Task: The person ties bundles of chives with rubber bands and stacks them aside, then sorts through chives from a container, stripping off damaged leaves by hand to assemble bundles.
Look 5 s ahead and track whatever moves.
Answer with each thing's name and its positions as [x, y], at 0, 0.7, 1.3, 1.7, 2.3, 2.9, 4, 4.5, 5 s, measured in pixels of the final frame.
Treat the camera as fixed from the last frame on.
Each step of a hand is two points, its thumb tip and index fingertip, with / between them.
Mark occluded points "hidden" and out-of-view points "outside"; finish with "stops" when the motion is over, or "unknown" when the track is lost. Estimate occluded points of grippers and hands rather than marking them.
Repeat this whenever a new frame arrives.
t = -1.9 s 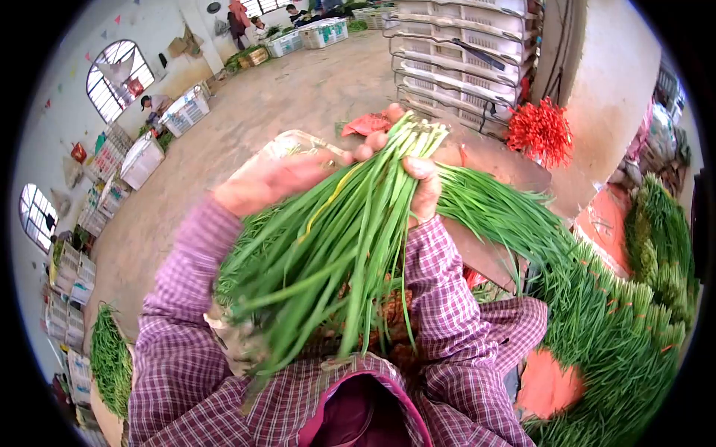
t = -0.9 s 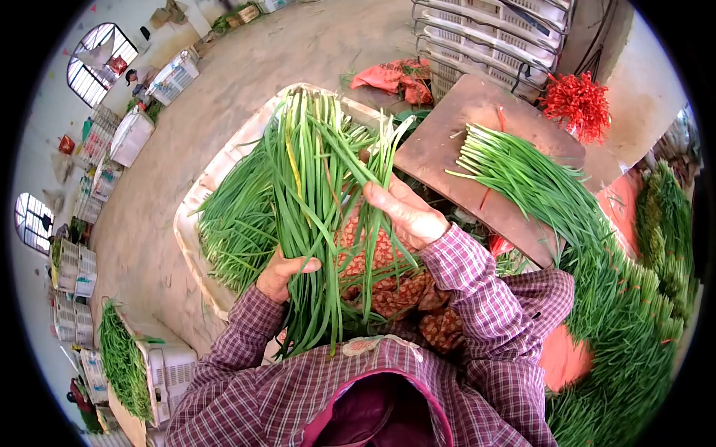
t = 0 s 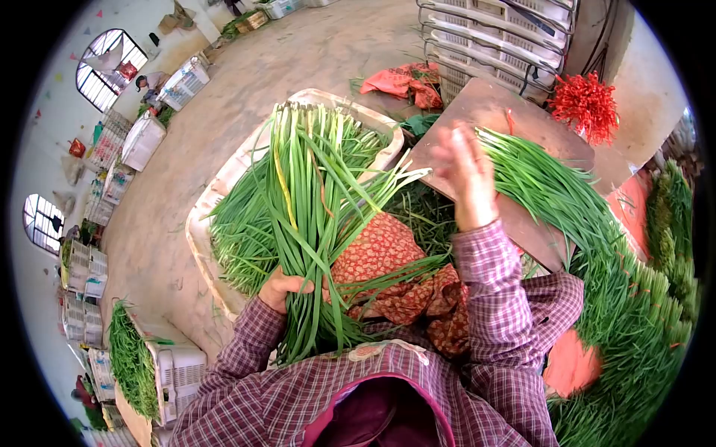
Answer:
bunch of green chives: [311, 212] [316, 218] [329, 221] [326, 213] [315, 195] [312, 192] [313, 196] [311, 194] [300, 188]
left hand: [308, 288]/[324, 268] [301, 291]/[307, 247] [326, 280]/[320, 246] [320, 273]/[317, 241] [289, 247]/[280, 213] [282, 233]/[292, 190] [263, 230]/[279, 185] [259, 225]/[279, 180] [248, 224]/[261, 177]
right hand: [454, 134]/[453, 124] [401, 168]/[386, 175] [376, 181]/[384, 182] [377, 176]/[376, 182] [412, 215]/[418, 191] [387, 183]/[401, 184] [390, 176]/[397, 168] [379, 189]/[384, 171] [473, 152]/[462, 157]

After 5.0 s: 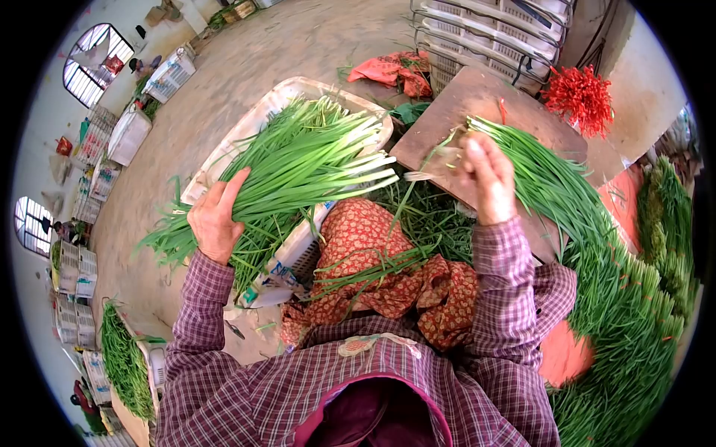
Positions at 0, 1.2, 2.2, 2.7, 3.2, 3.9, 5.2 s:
bunch of green chives: [285, 179] [286, 173] [310, 191] [302, 201] [283, 202] [268, 204] [271, 203]
left hand: [232, 217]/[245, 169] [282, 245]/[287, 203] [294, 271]/[310, 235] [283, 279]/[299, 250] [268, 266]/[284, 248] [256, 265]/[276, 251] [255, 263]/[276, 250]
right hand: [469, 141]/[457, 146] [446, 145]/[435, 152] [387, 157]/[369, 146] [460, 126]/[443, 121] [430, 176]/[431, 173] [548, 97]/[539, 98] [424, 156]/[434, 142]

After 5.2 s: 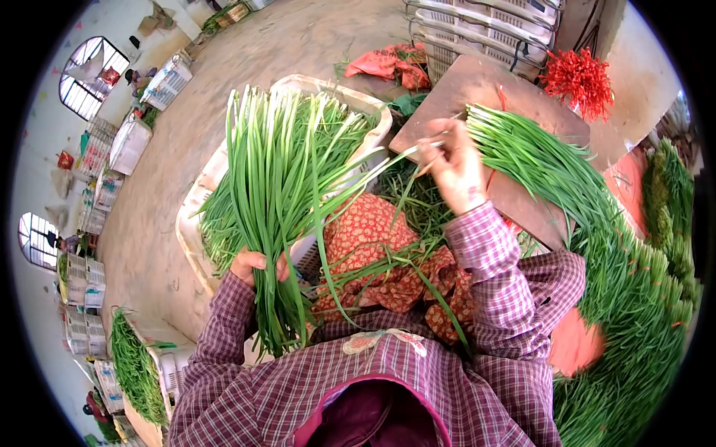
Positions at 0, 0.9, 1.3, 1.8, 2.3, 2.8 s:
bunch of green chives: [272, 201] [250, 191] [266, 197] [261, 197] [287, 192] [301, 198]
left hand: [259, 262]/[280, 248] [251, 257]/[270, 247] [266, 262]/[287, 237] [260, 262]/[286, 227] [279, 279]/[303, 255] [287, 287]/[307, 263]
right hand: [423, 145]/[433, 131] [405, 202]/[402, 186] [361, 163]/[355, 173] [577, 126]/[565, 116] [434, 103]/[428, 100] [438, 83]/[418, 87]

